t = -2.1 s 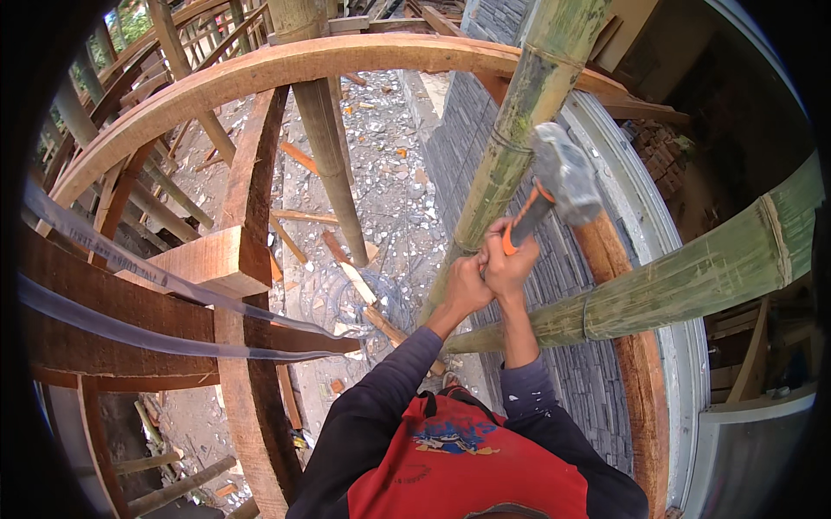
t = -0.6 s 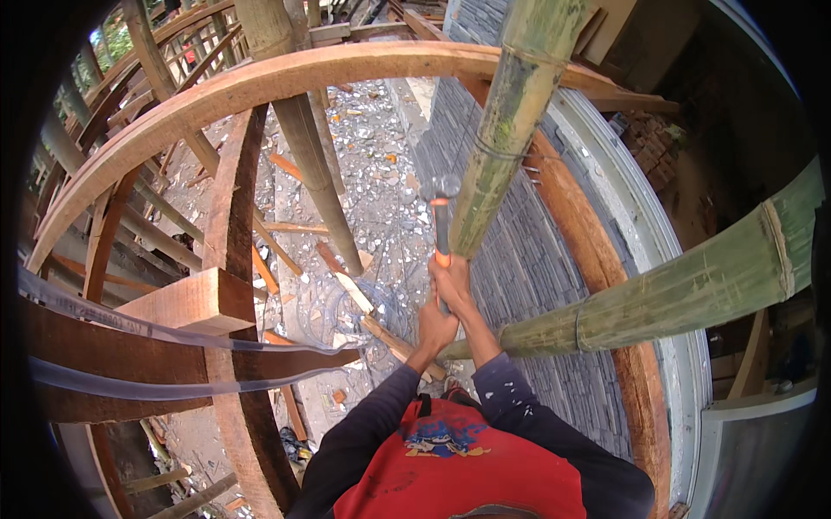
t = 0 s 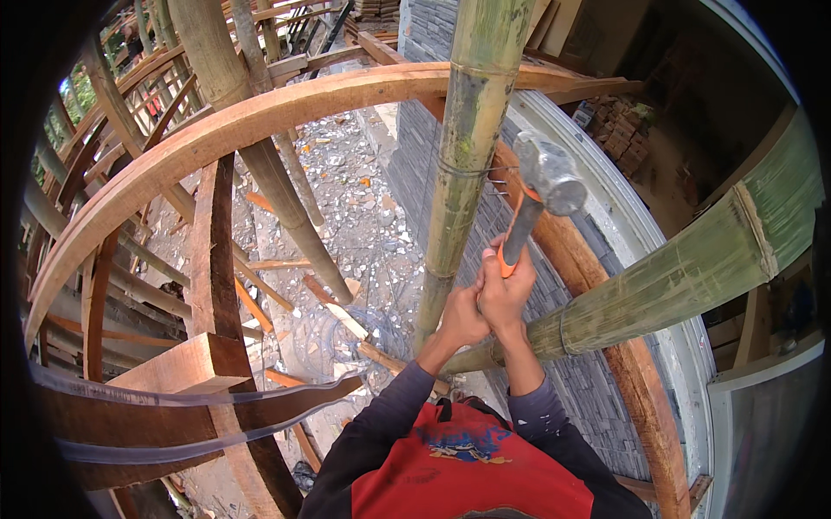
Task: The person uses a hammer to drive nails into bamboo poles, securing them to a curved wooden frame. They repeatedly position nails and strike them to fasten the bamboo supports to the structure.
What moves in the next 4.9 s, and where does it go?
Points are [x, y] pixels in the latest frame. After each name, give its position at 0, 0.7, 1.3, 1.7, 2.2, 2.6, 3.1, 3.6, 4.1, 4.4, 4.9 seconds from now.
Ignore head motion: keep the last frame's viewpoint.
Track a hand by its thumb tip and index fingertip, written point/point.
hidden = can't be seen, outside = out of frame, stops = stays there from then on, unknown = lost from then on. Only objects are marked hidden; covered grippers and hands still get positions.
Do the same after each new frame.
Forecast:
sledgehammer with orange and black handle: [535, 199] [483, 168] [557, 272] [528, 349] [482, 371] [519, 349] [465, 354] [479, 341] [476, 352] [483, 357] [470, 357]
metal nail: hidden hidden hidden hidden hidden hidden hidden [429, 311] [438, 282] [443, 163] [481, 146]
left hand: [499, 305]/[492, 293] [465, 264]/[456, 258] [492, 325]/[478, 317] [486, 355]/[484, 322] [482, 375]/[493, 367] [480, 405]/[493, 385] [423, 339]/[429, 338] [430, 310]/[435, 311] [433, 268]/[431, 263] [448, 164]/[444, 149] [484, 149]/[486, 132]
right hand: [487, 249]/[490, 242] [442, 213]/[441, 215] [492, 292]/[494, 287] [483, 344]/[484, 342] [476, 387]/[485, 379] [496, 376]/[505, 368] [483, 381]/[486, 364] [472, 377]/[474, 363] [472, 379]/[478, 366] [468, 383]/[474, 369] [468, 386]/[474, 366]

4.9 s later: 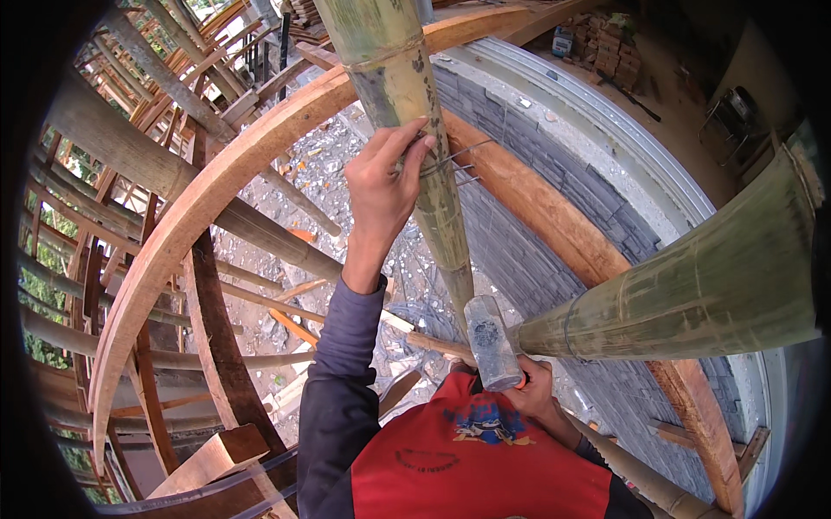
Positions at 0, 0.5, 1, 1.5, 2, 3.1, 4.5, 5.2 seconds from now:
sledgehammer with orange and black handle: [496, 353] [477, 361] [478, 362] [494, 345] [493, 363] [506, 399] [510, 243] [525, 223]
left hand: [429, 141]/[423, 120] [447, 113]/[444, 99] [453, 143]/[452, 132] [460, 153]/[467, 139] [460, 141]/[463, 135] [440, 154]/[439, 145] [491, 351]/[497, 325] [479, 280]/[472, 270]
right hand: [500, 384]/[502, 361] [488, 384]/[493, 371] [491, 383]/[494, 368] [492, 384]/[494, 371] [505, 387]/[507, 369] [519, 413]/[524, 398] [474, 294]/[474, 294] [461, 249]/[462, 253]

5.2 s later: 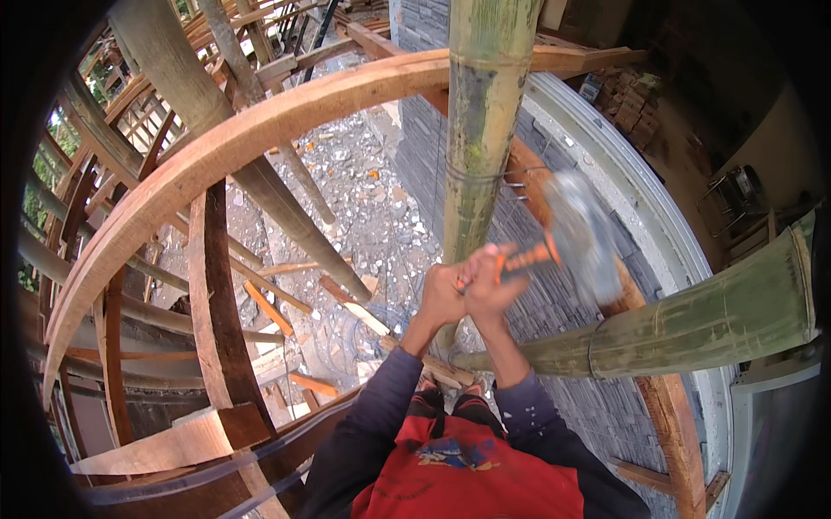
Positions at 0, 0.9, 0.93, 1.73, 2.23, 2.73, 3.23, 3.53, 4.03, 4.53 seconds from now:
sledgehammer with orange and black handle: [552, 249] [498, 228] [513, 235] [640, 297] [527, 212] [500, 219] [573, 326] [596, 321] [549, 238] [511, 212]
left hand: [492, 294]/[487, 283] [472, 311]/[466, 302] [477, 311]/[472, 304] [533, 296]/[511, 293] [488, 299]/[479, 301] [484, 292]/[471, 290] [508, 295]/[492, 301] [519, 305]/[503, 311] [508, 299]/[494, 301] [496, 298]/[487, 299]
right hand: [496, 260]/[494, 264] [450, 261]/[456, 279] [458, 263]/[463, 280] [541, 279]/[541, 293] [477, 257]/[478, 269] [459, 259]/[465, 268] [494, 301]/[494, 311] [513, 301]/[513, 313] [492, 269]/[492, 274] [475, 257]/[478, 274]

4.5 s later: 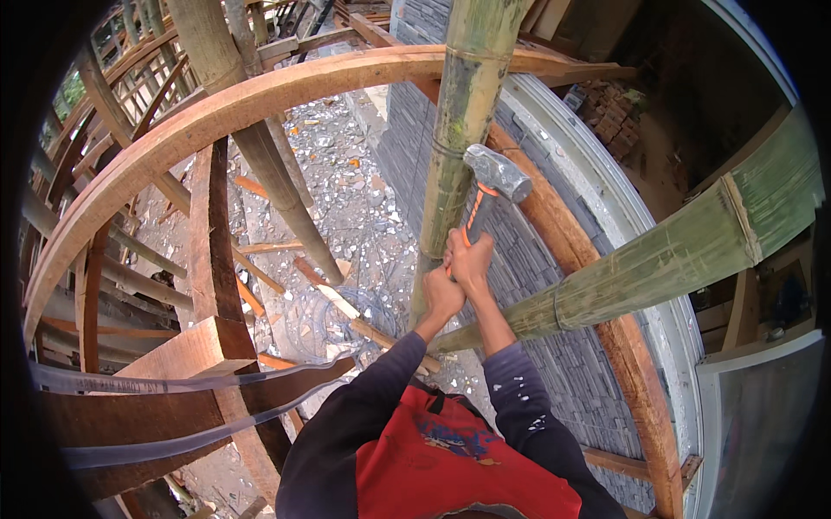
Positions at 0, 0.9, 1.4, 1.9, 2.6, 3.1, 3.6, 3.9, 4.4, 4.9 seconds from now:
sledgehammer with orange and black handle: [487, 191] [556, 320] [496, 190] [650, 372] [645, 387] [511, 250] [433, 374] [472, 371] [501, 383] [514, 397]
left hand: [469, 270]/[460, 270] [508, 276]/[494, 277] [483, 279]/[471, 277] [528, 277]/[505, 274] [527, 267]/[505, 262] [489, 311]/[481, 298] [451, 396]/[450, 380] [474, 396]/[474, 378] [451, 389]/[435, 375] [477, 232]/[472, 226]
right hand: [452, 226]/[454, 242] [480, 262]/[488, 274] [465, 230]/[467, 242] [548, 273]/[546, 282] [556, 271]/[548, 279] [468, 275]/[473, 285] [456, 372]/[464, 358] [479, 381]/[484, 365] [508, 401]/[514, 395] [518, 423]/[526, 423]

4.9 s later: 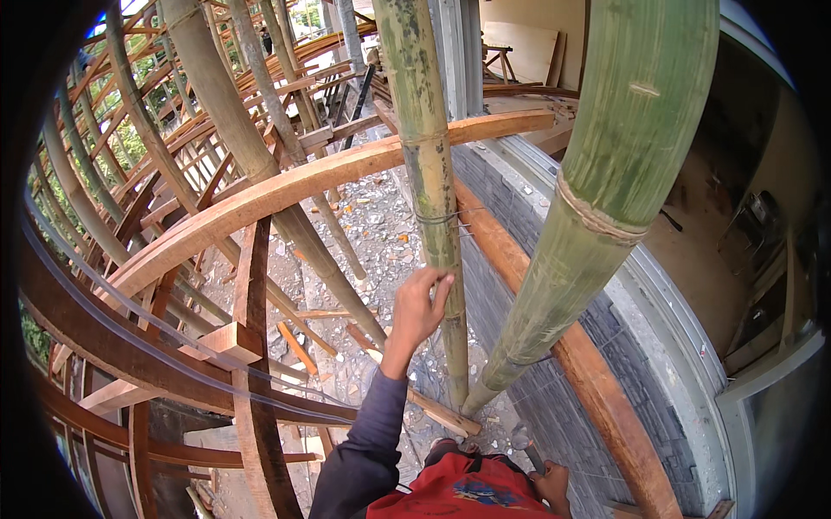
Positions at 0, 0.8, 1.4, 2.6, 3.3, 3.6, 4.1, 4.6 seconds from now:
sledgehammer with orange and black handle: [530, 449] [535, 427] [532, 413] [526, 453] [519, 448] [522, 457] [516, 449] [504, 453]
left hand: [452, 285]/[449, 280] [457, 221]/[454, 212] [457, 220]/[457, 213] [465, 319]/[449, 296] [464, 321]/[447, 293] [466, 319]/[453, 291] [465, 321]/[452, 288] [443, 367]/[433, 360]
right hand: [532, 475]/[542, 475] [522, 453]/[525, 457] [521, 426]/[527, 430] [514, 477]/[518, 481] [509, 472]/[513, 474] [517, 479]/[520, 482] stops

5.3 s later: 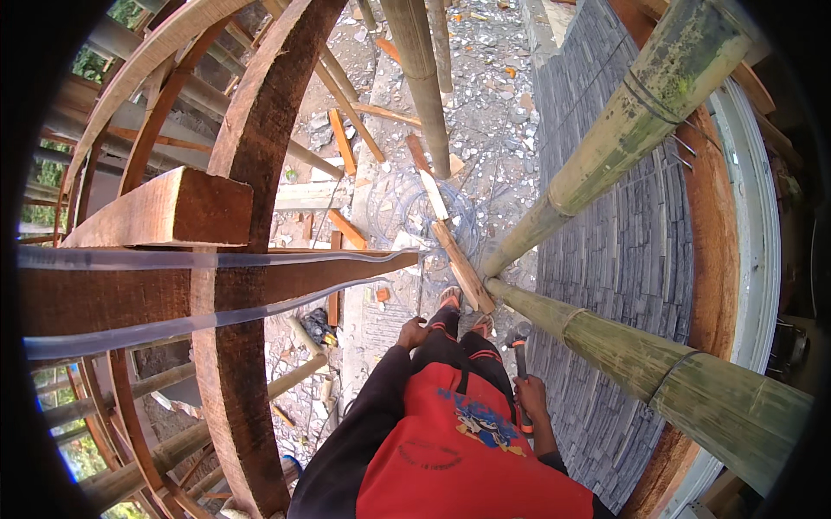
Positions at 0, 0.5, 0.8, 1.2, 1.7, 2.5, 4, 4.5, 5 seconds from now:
sledgehammer with orange and black handle: [519, 350] [508, 335] [514, 327] [500, 322] [503, 317] [501, 331] [532, 304] [561, 297] [501, 362]
left hand: [433, 327]/[422, 322] [592, 87]/[588, 91] [612, 63]/[604, 78] [615, 63]/[609, 77] [595, 60]/[600, 73] [598, 191]/[606, 151] [601, 188]/[600, 145] [578, 149]/[573, 123] [461, 292]/[452, 289]
right hand: [514, 380]/[515, 388] [512, 368]/[521, 370] [511, 360]/[518, 365] [500, 356]/[509, 357] [501, 349]/[508, 355] [491, 365]/[497, 371] [514, 339]/[524, 332] [532, 326]/[546, 314] [495, 394]/[503, 389]

